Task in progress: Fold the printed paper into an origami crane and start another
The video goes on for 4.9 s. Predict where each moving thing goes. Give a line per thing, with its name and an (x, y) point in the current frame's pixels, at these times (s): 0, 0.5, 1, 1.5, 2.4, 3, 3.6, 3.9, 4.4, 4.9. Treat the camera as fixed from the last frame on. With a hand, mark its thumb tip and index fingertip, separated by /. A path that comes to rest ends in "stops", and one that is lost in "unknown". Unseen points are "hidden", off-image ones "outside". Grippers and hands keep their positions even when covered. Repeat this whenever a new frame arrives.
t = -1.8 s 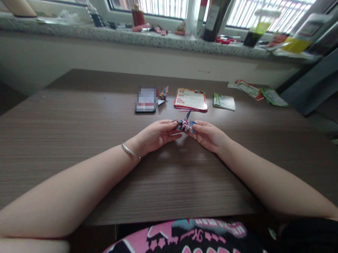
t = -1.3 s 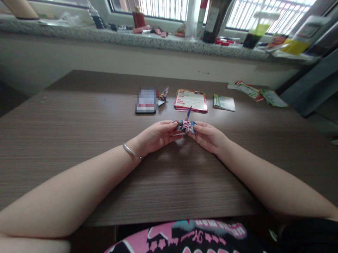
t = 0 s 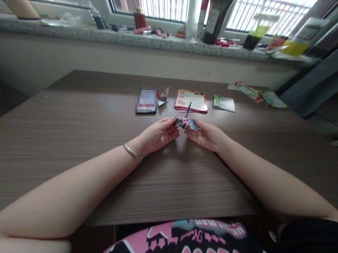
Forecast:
blue and red patterned origami crane: (186, 123) (187, 119) (187, 118) (191, 119) (183, 130) (184, 131) (183, 129) (183, 129) (185, 133) (191, 126)
left hand: (175, 119)/(177, 120) (172, 116)/(171, 123) (172, 113)/(168, 123) (165, 112)/(164, 116) (180, 127)/(174, 128) (182, 127)/(178, 126) (182, 127)/(177, 129) (182, 126)/(177, 128) (184, 130)/(181, 131) (185, 131)/(180, 134)
right hand: (192, 120)/(187, 122) (198, 114)/(191, 123) (200, 113)/(194, 122) (202, 113)/(197, 124) (191, 125)/(192, 121) (189, 126)/(191, 126) (189, 126)/(192, 127) (188, 126)/(192, 126) (191, 120)/(189, 119) (195, 116)/(196, 122)

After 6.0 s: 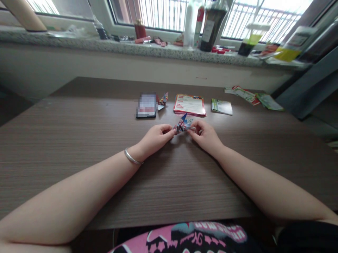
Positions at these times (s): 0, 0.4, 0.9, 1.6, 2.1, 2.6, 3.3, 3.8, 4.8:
blue and red patterned origami crane: (183, 126) (187, 120) (168, 107) (164, 100) stops
red-bordered printed paper sheet: (190, 105) (190, 105) (190, 105) (190, 99) (188, 100) (188, 103) (183, 141) (185, 140) (189, 154)
left hand: (179, 132)/(175, 139) (175, 138)/(176, 137) (174, 135)/(169, 136) (172, 132)/(169, 134) (174, 131)/(170, 134) (170, 126)/(167, 128) (177, 136)/(182, 125) (179, 142)/(183, 128) (173, 151)/(181, 141)
right hand: (188, 131)/(191, 131) (193, 120)/(195, 122) (175, 104)/(175, 104) (176, 100)/(175, 94) (189, 107)/(190, 107) (195, 106)/(194, 109) (202, 136)/(198, 139) (199, 142)/(194, 145) (206, 144)/(200, 147)

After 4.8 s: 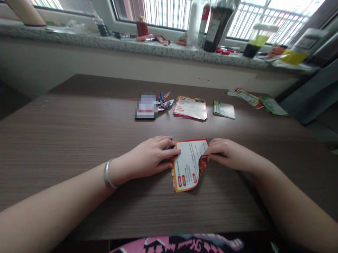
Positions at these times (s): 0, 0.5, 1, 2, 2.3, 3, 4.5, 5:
red-bordered printed paper sheet: (189, 163) (188, 166) (186, 165) (183, 164) (183, 164) (180, 164) (174, 170) (177, 172)
left hand: (172, 164)/(181, 153) (171, 159)/(179, 157) (173, 162)/(182, 154) (171, 162)/(178, 154) (172, 162)/(178, 155) (172, 162)/(174, 158) (173, 155)/(169, 148) (173, 156)/(168, 152)
right hand: (207, 158)/(200, 160) (194, 152)/(195, 152) (192, 147)/(191, 147) (192, 153)/(182, 149) (190, 152)/(180, 149) (187, 154)/(182, 148) (183, 165)/(177, 152) (185, 163)/(180, 153)

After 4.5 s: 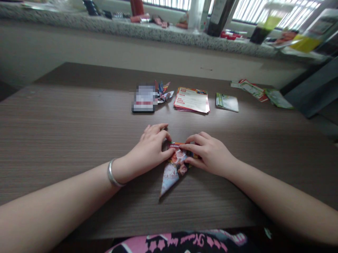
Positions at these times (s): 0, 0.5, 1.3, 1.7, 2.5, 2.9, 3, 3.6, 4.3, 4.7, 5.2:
red-bordered printed paper sheet: (176, 166) (179, 168) (181, 169) (181, 166) (182, 165) (179, 160) (179, 160) (174, 151) (183, 145) (181, 148) (179, 156)
left hand: (174, 150)/(170, 143) (174, 152)/(168, 147) (174, 151)/(169, 150) (177, 157)/(170, 148) (176, 153)/(173, 151) (177, 144)/(174, 147) (177, 144)/(173, 146) (175, 137)/(171, 128) (176, 154)/(184, 145) (173, 149)/(176, 134) (173, 146)/(173, 135)
right hand: (185, 161)/(179, 147) (187, 158)/(182, 148) (185, 156)/(182, 148) (186, 153)/(185, 147) (186, 152)/(188, 147) (190, 148)/(189, 143) (189, 148)/(188, 142) (192, 147)/(192, 145) (194, 155)/(186, 154) (193, 164)/(187, 168) (194, 162)/(191, 166)

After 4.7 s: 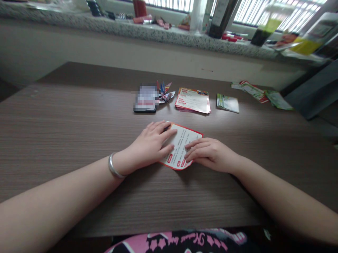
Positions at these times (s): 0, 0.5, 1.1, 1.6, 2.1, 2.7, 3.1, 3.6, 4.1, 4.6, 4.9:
red-bordered printed paper sheet: (181, 145) (179, 153) (179, 161) (180, 158) (180, 160) (176, 152) (176, 151) stops
left hand: (173, 146)/(177, 132) (173, 143)/(173, 132) (177, 143)/(180, 129) (179, 145)/(185, 143) (181, 146)/(187, 143) (179, 137)/(176, 143) (179, 136)/(179, 140) (180, 137)/(176, 138) stops
right hand: (193, 160)/(186, 164) (194, 158)/(190, 162) (191, 154)/(187, 158) (189, 145)/(191, 146) (188, 145)/(189, 143) (189, 143)/(188, 142) (189, 142)/(191, 145) (189, 142)/(190, 144) stops

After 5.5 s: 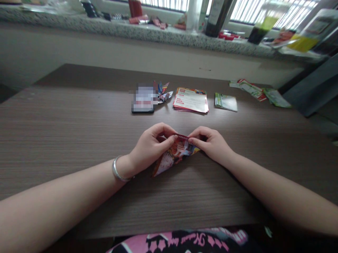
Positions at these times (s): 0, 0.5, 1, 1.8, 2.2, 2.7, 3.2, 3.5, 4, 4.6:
red-bordered printed paper sheet: (176, 151) (181, 141) (181, 139) (178, 137) stops
left hand: (180, 139)/(176, 138) (184, 126)/(181, 125) (183, 125)/(182, 121) (180, 122)/(181, 119) (184, 122)/(181, 122) (183, 123)/(181, 121) (184, 122)/(180, 124) (183, 122)/(180, 122) (179, 117)/(176, 119) (178, 120)/(176, 122)
right hand: (189, 140)/(188, 141) (190, 130)/(190, 131) (191, 129)/(191, 131) (189, 127)/(187, 125) (189, 127)/(186, 125) (188, 127)/(187, 125) (189, 127)/(188, 126) (189, 126)/(188, 126) (190, 124)/(188, 125) (193, 124)/(189, 124)

